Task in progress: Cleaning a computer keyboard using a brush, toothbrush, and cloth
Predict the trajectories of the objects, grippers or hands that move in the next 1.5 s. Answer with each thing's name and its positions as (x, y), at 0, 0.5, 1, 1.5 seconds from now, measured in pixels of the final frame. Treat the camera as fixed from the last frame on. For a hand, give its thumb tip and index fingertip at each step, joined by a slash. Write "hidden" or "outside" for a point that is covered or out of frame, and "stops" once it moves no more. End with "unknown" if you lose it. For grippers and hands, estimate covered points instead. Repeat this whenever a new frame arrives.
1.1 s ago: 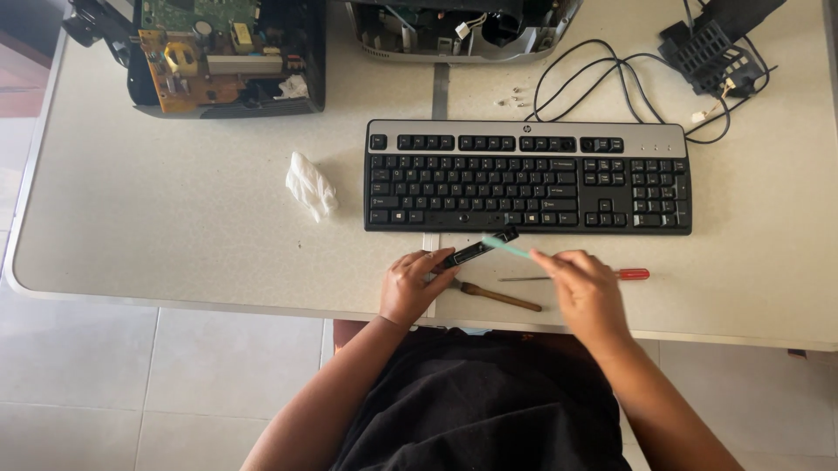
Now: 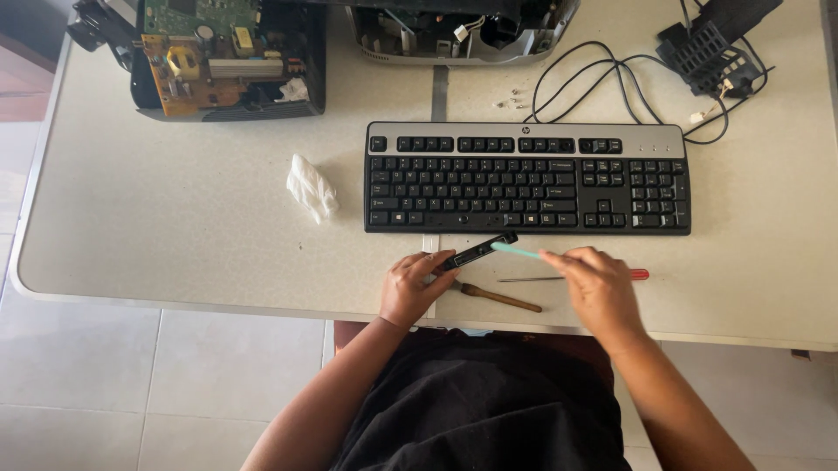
mint green toothbrush: (536, 256) (535, 259) (533, 260) (512, 260)
right hand: (565, 268)/(544, 256) (563, 269)/(542, 256) (559, 266)/(538, 260) (546, 260)/(524, 254)

